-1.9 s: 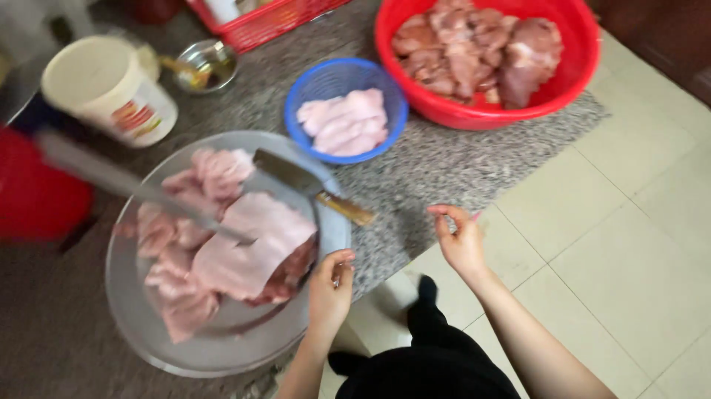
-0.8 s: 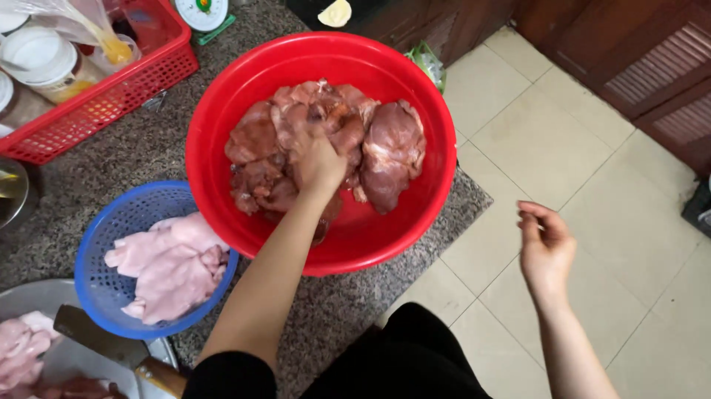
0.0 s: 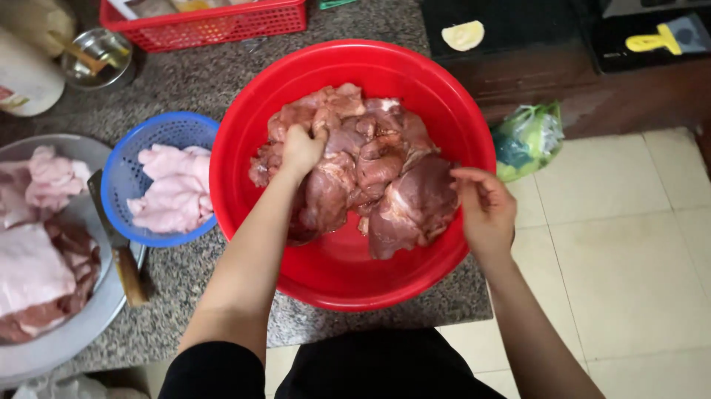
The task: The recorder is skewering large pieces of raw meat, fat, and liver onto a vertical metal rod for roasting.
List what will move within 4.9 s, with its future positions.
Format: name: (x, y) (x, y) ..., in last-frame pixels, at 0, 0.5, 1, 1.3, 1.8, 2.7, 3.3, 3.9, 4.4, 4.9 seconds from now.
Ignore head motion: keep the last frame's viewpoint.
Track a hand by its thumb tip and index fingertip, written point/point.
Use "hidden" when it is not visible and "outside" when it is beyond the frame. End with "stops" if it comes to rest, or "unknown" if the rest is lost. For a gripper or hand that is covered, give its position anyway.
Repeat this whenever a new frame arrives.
large slab of lean raw meat: (331, 177) (334, 171) (345, 172) (376, 157) (302, 149) outside outside outside outside outside
left hand: (321, 127)/(320, 136) (330, 126)/(328, 139) (345, 126)/(329, 144) (343, 190)/(342, 162) (238, 186)/(232, 164) outside outside outside outside outside
right hand: (466, 181)/(455, 174) (363, 200)/(375, 131) (374, 143)/(363, 123) (359, 122)/(359, 119) (260, 98)/(252, 111) outside outside outside outside (53, 286)/(78, 265)

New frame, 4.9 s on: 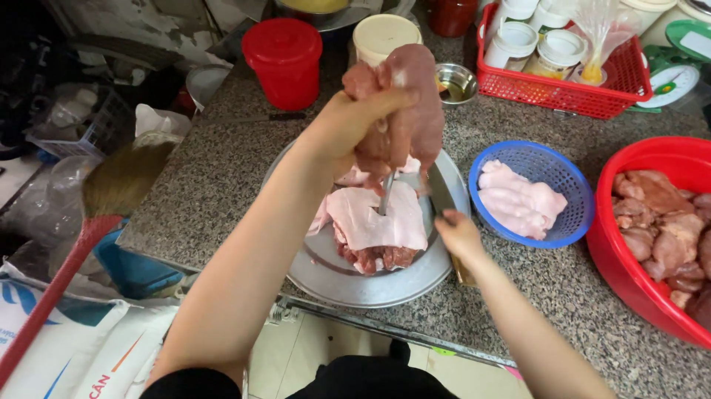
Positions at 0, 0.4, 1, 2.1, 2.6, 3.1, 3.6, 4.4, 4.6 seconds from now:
large slab of lean raw meat: (402, 109) (386, 98) (379, 112) (379, 116) (379, 146) (363, 161) (375, 191) (363, 183) (366, 191)
knife with wooden handle: (447, 211) (453, 214) (457, 147) (479, 183) (445, 217) (425, 207) stops
left hand: (405, 94)/(402, 114) (369, 59)/(374, 75) (381, 94)/(377, 109) (375, 69)/(376, 77) (384, 118)/(382, 123) (364, 130)/(361, 131) (360, 210)/(351, 207) (336, 192)/(334, 183) (337, 179)/(337, 182)
right hand: (437, 223)/(446, 215) (452, 245)/(462, 228) (488, 253)/(473, 209) (478, 238)/(483, 211) (449, 248)/(455, 228) (399, 176)/(376, 184) (395, 157)/(399, 155) (391, 159)/(398, 157) (404, 182)/(410, 181)

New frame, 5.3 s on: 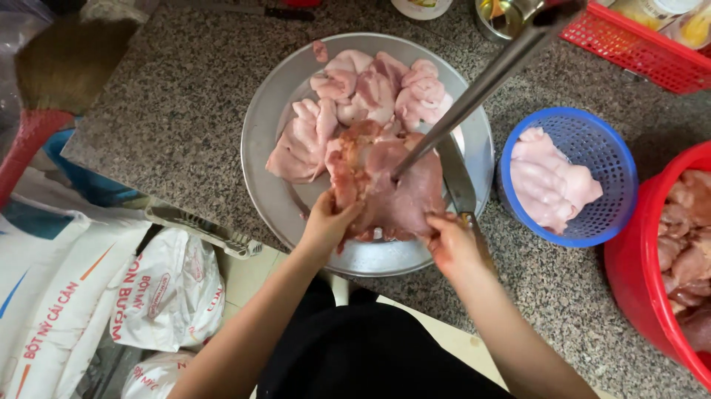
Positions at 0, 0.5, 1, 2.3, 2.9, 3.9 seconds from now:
large slab of lean raw meat: (389, 186) (384, 192) (372, 185) (379, 186) (373, 190) (391, 200)
left hand: (358, 202)/(347, 196) (353, 237)/(349, 234) (348, 219)/(332, 210) (347, 237)/(340, 229) (340, 201)/(337, 194) (364, 216)/(369, 217)
right hand: (429, 212)/(445, 214) (429, 227)/(447, 230) (391, 230)/(392, 208) (397, 225)/(388, 215) (409, 207)/(406, 192) (537, 300)/(542, 286)

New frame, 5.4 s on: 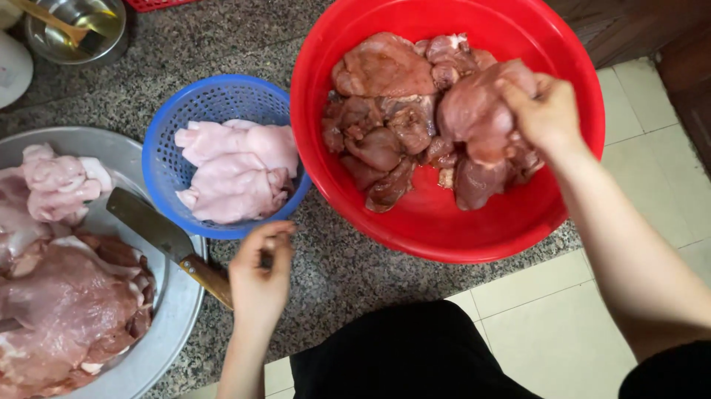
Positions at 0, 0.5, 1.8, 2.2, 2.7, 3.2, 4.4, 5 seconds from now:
rounded slice of reddish raw meat: (485, 111) (391, 159) outside outside outside (52, 325) (39, 319) (34, 316)
left hand: (285, 244)/(289, 229) (301, 237)/(293, 186) unknown
right hand: (506, 87)/(508, 91) (431, 117)/(407, 128) outside outside outside (61, 313)/(66, 314) (68, 308)/(87, 269) (75, 314)/(99, 264)

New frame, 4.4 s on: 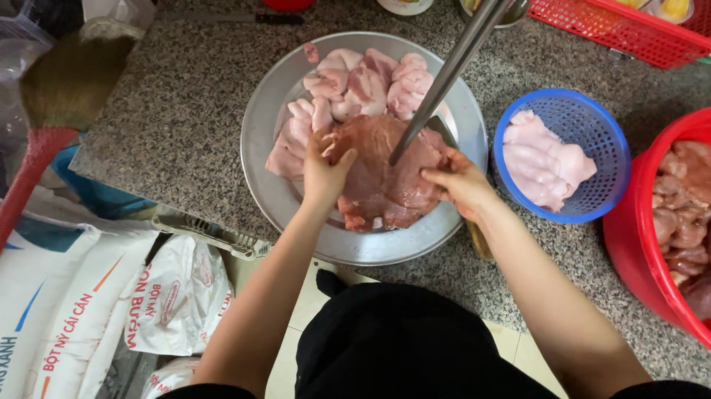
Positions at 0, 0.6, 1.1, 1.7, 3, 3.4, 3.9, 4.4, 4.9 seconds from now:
ragged sheet of pale pork fat: (410, 86) (410, 86) (410, 86) (410, 86) (410, 86) (410, 86) (410, 86) (430, 74) (461, 67)
left hand: (356, 153)/(327, 130) (359, 129)/(343, 107) (358, 130)/(348, 115) (398, 179)/(394, 152) (362, 203)/(359, 180) (384, 209)/(387, 190) (382, 206)/(386, 184) (283, 265)/(278, 248) (313, 240)/(313, 222)
right hand: (420, 171)/(433, 151) (428, 178)/(441, 153) (402, 230)/(409, 201) (414, 143)/(423, 139) (576, 160)/(579, 159) (563, 156)/(568, 152) (544, 142)/(562, 125) (417, 75)/(438, 70) (475, 31)/(466, 32)

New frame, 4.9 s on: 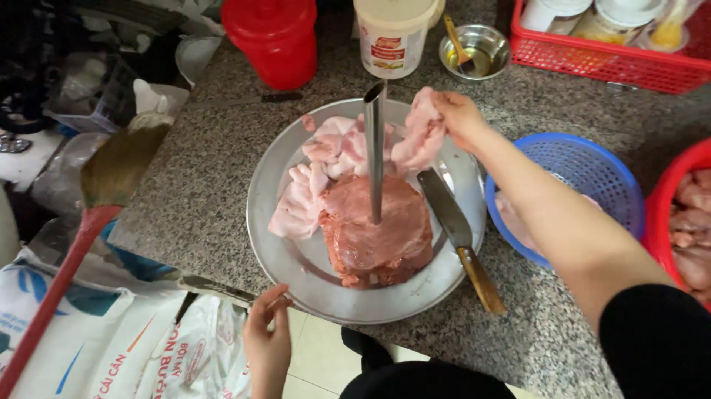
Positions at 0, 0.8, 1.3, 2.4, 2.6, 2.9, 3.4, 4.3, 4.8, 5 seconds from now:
ragged sheet of pale pork fat: (421, 133) (451, 231) (434, 231) (325, 212) (323, 208) (334, 203) (409, 232) (338, 106) (357, 174) (372, 203)
left hand: (282, 311)/(282, 292) (454, 243)/(439, 208) (382, 232)/(390, 220) (254, 160)/(288, 163) (239, 143)/(273, 151) (224, 171)/(267, 156) (356, 335)/(370, 296) (144, 80)/(190, 71) (270, 150)/(295, 152) (306, 160)/(314, 174)
right hand: (435, 98)/(428, 99) (466, 223)/(469, 221) (453, 239)/(456, 238) (409, 260)/(388, 233) (399, 269)/(388, 258) (427, 229)/(424, 217) (364, 243)/(338, 201) (473, 38)/(472, 4) (438, 158)/(428, 146) (426, 181)/(425, 171)

